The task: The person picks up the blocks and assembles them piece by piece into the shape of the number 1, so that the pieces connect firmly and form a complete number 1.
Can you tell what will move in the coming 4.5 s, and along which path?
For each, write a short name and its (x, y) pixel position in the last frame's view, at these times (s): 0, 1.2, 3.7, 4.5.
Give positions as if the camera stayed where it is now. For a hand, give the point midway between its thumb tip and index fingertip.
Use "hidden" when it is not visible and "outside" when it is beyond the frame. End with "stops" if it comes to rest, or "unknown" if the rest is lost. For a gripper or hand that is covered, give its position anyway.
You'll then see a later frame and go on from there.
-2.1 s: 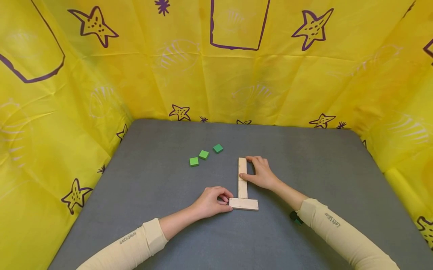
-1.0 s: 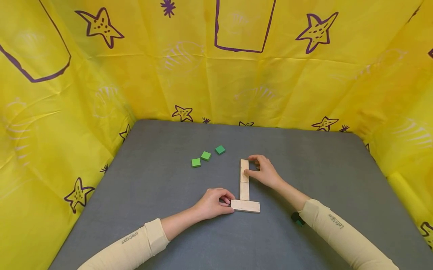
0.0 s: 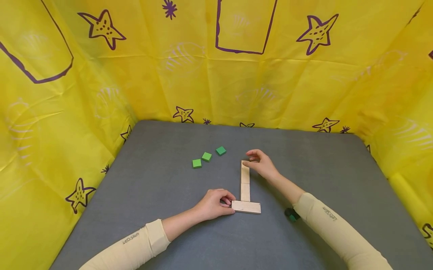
right hand: (243, 159) (228, 151) (218, 152) (222, 151)

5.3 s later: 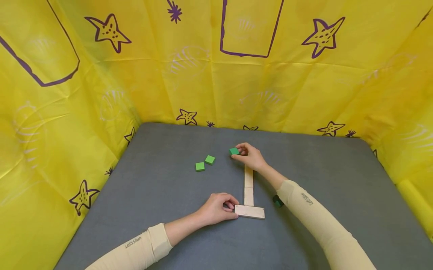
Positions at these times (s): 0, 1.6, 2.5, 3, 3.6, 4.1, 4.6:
dark green square block: (234, 151) (249, 157) stops
right hand: (232, 152) (248, 158) stops

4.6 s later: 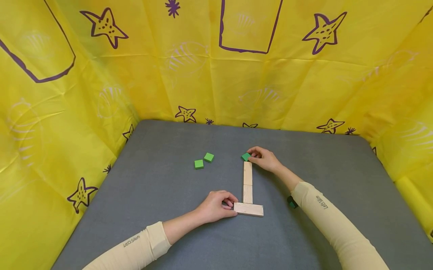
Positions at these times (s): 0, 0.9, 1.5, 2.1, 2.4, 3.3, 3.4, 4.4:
left hand: (235, 211) (235, 211) (235, 211) (235, 211) (232, 207) (204, 166) (201, 164) (196, 164)

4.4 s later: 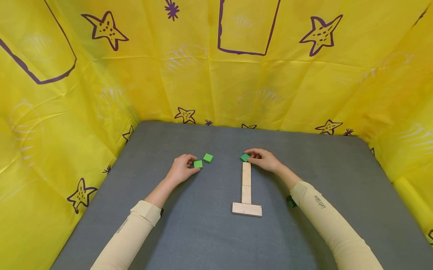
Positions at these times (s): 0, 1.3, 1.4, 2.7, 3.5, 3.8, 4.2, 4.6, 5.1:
light green square block: (198, 164) (199, 165) (199, 164) (220, 161) (233, 159) (235, 159) stops
left hand: (195, 165) (196, 166) (197, 166) (218, 163) (231, 160) (233, 161) stops

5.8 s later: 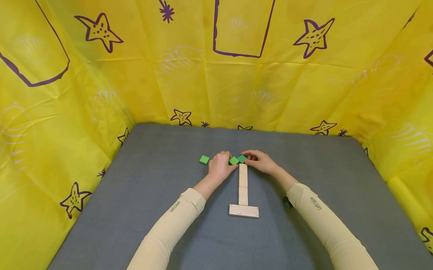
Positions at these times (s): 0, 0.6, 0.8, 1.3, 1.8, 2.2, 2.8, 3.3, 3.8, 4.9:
left hand: (232, 163) (232, 164) (232, 164) (229, 161) (227, 159) (221, 157) (214, 156) (209, 156) (204, 156) (202, 159)

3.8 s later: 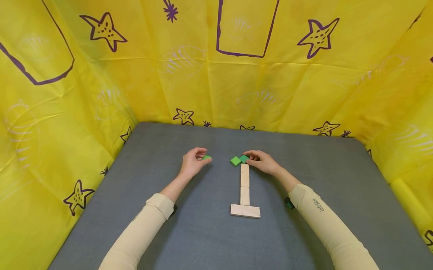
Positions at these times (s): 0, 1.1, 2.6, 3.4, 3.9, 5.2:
light green square block: (206, 158) (206, 159) (208, 159) (214, 161) (219, 161) (227, 163)
left hand: (206, 155) (205, 159) (206, 159) (213, 161) (218, 162) (226, 164)

